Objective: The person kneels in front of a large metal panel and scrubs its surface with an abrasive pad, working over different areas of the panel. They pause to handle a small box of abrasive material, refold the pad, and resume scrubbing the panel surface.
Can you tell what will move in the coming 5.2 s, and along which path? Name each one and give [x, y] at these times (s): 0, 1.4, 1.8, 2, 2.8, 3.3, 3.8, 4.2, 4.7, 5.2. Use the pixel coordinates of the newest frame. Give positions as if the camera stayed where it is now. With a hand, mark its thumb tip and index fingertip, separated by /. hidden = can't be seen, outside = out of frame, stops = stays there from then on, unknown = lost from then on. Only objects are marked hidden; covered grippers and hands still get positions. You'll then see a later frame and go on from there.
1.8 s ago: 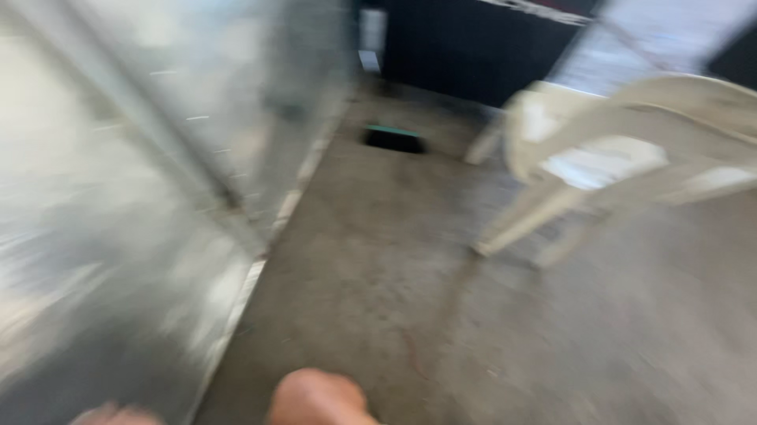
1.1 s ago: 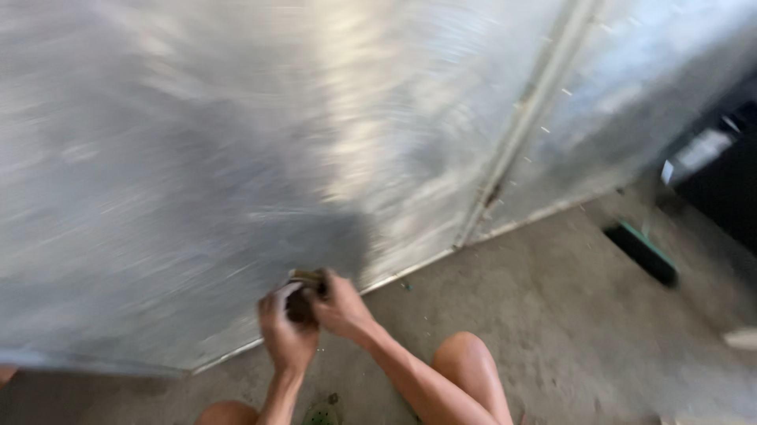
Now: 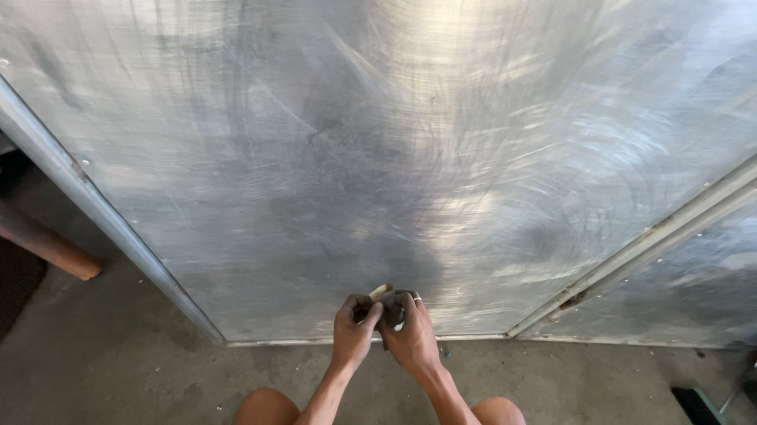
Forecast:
folded gray and yellow sandpaper: [384, 307] [396, 312] [398, 312] [397, 313] [397, 317] [389, 321] [396, 195] outside outside outside
left hand: [378, 304]/[375, 303] [391, 298]/[390, 288] [396, 299]/[394, 291] [397, 300]/[394, 289] [405, 315]/[405, 309] [395, 319]/[396, 316] [323, 272]/[346, 275] [320, 270]/[339, 279] [333, 296]/[334, 308] [314, 293]/[319, 299]
right hand: [381, 316]/[390, 301] [397, 329]/[413, 306] [397, 327]/[409, 300] [397, 330]/[410, 302] [395, 333]/[407, 304] [383, 333]/[400, 295] [383, 209]/[420, 173] outside outside outside

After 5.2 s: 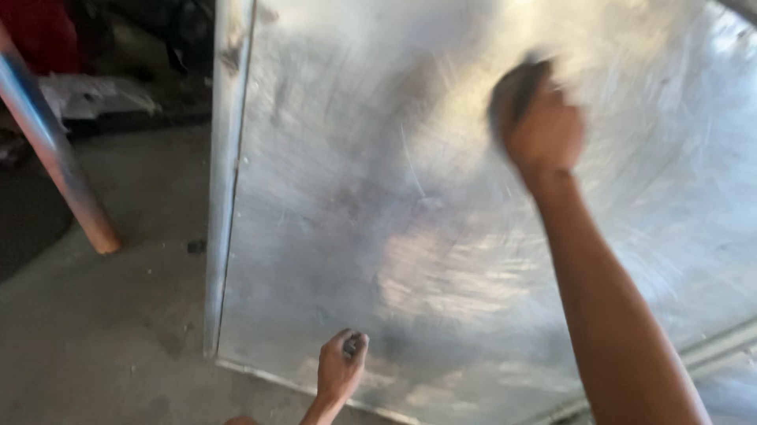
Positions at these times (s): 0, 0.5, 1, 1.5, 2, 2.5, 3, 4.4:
folded gray and yellow sandpaper: [518, 92] [557, 77] [451, 176] [592, 159] [573, 196] [567, 209] [548, 213] [573, 231]
left hand: [369, 324]/[368, 332] [259, 189]/[232, 174] [324, 200]/[293, 151] [401, 343]/[391, 324] [435, 362]/[425, 340] [432, 368]/[422, 351] [427, 367]/[418, 349] [418, 366]/[412, 357]
right hand: [511, 91]/[563, 53] [511, 90]/[563, 59] [448, 188]/[474, 157] [561, 175]/[615, 157] [551, 209]/[594, 191] [528, 216]/[572, 199] [521, 225]/[563, 206] [558, 236]/[607, 234]

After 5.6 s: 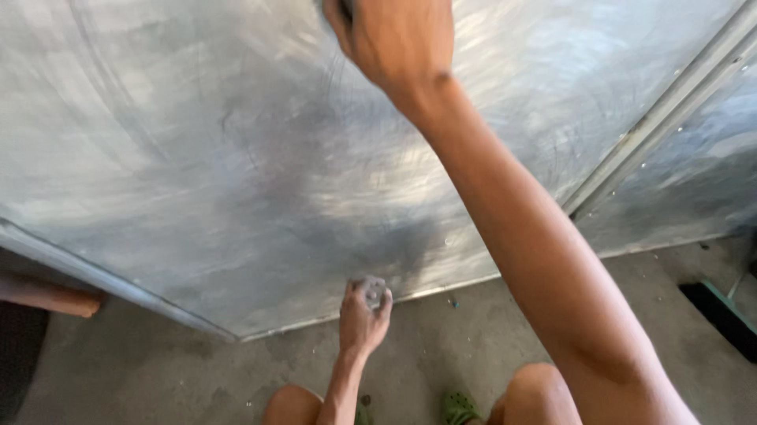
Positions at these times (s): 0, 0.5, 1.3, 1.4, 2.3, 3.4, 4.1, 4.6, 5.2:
folded gray and yellow sandpaper: hidden [475, 231] [408, 283] [401, 291] [392, 289] [391, 273] [392, 272] stops
left hand: [387, 287]/[381, 281] [397, 284]/[389, 274] [386, 270]/[398, 263] [386, 275]/[392, 267] [388, 266]/[381, 262] [392, 266]/[383, 253] [381, 255]/[381, 249] [391, 265]/[387, 256] [392, 260]/[388, 254]

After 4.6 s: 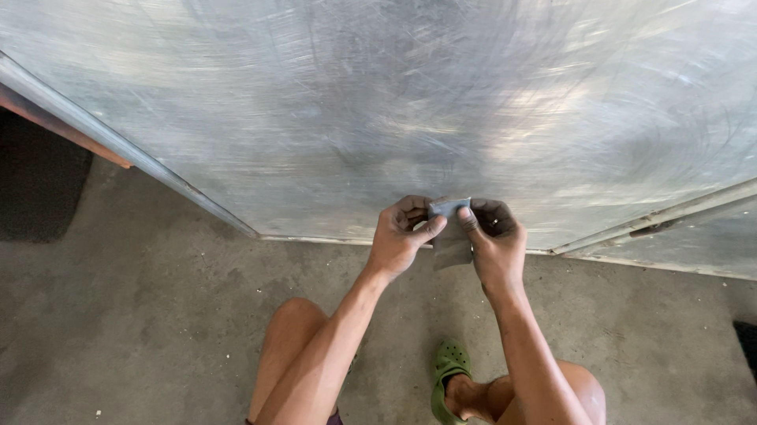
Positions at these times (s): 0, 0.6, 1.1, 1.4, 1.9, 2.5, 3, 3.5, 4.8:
folded gray and yellow sandpaper: [451, 229] [450, 227] [432, 211] [434, 199] [413, 146] [406, 132] [397, 144] [487, 153] [475, 155]
left hand: [445, 221]/[441, 208] [449, 216]/[445, 207] [439, 202]/[428, 201] [426, 197]/[419, 191] [399, 160]/[389, 143] [392, 142]/[387, 137] [391, 160]/[392, 156] [469, 168]/[467, 168] [457, 173]/[454, 163]
right hand: [463, 211]/[467, 206] [463, 210]/[458, 215] [434, 224]/[443, 204] [438, 207]/[446, 189] [414, 162]/[422, 150] [408, 141]/[409, 151] [403, 155]/[412, 159] [483, 165]/[471, 165] [454, 155]/[496, 155]

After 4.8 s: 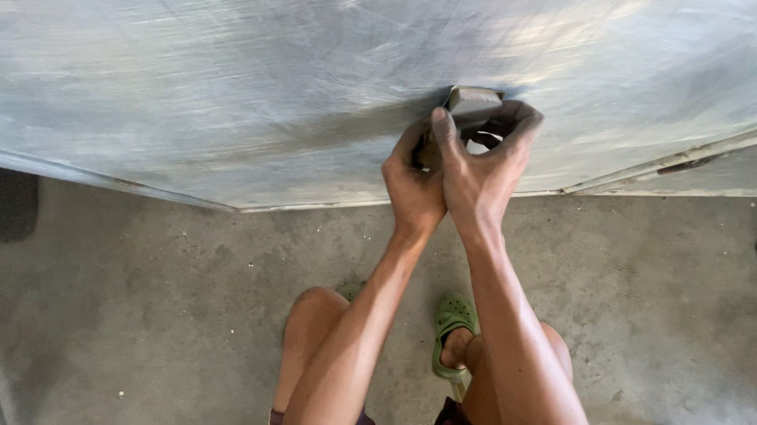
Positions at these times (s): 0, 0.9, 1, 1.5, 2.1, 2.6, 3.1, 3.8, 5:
folded gray and yellow sandpaper: [471, 109] [443, 146] [441, 145] [436, 141] [428, 136] [435, 135] [433, 146] [422, 150] [425, 145]
left hand: [448, 136]/[443, 120] [413, 154]/[409, 143] [413, 157]/[408, 144] [408, 153]/[410, 124] [393, 152]/[400, 140] [400, 154]/[402, 148] [415, 174]/[416, 156] [417, 172]/[411, 126] [410, 174]/[403, 125]
right hand: [440, 114]/[499, 105] [423, 168]/[474, 125] [423, 169]/[473, 124] [420, 165]/[473, 120] [416, 171]/[451, 149] [436, 176]/[465, 150] [463, 161]/[463, 136] [437, 168]/[442, 144] [414, 170]/[439, 131]

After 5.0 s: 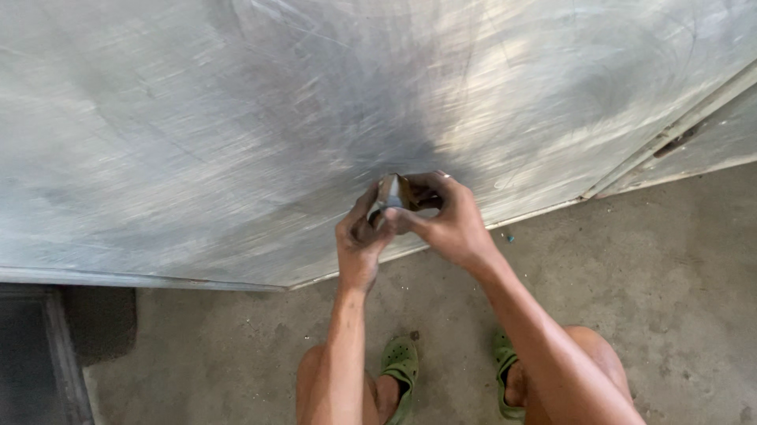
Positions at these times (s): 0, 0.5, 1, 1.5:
folded gray and yellow sandpaper: [397, 196] [387, 149] [576, 117] [555, 96]
left hand: [394, 222]/[379, 185] [371, 226]/[374, 198] [373, 234]/[377, 214] [390, 234]/[394, 212]
right hand: [387, 218]/[406, 182] [377, 170]/[411, 140] [586, 100]/[593, 113] [542, 108]/[567, 108]

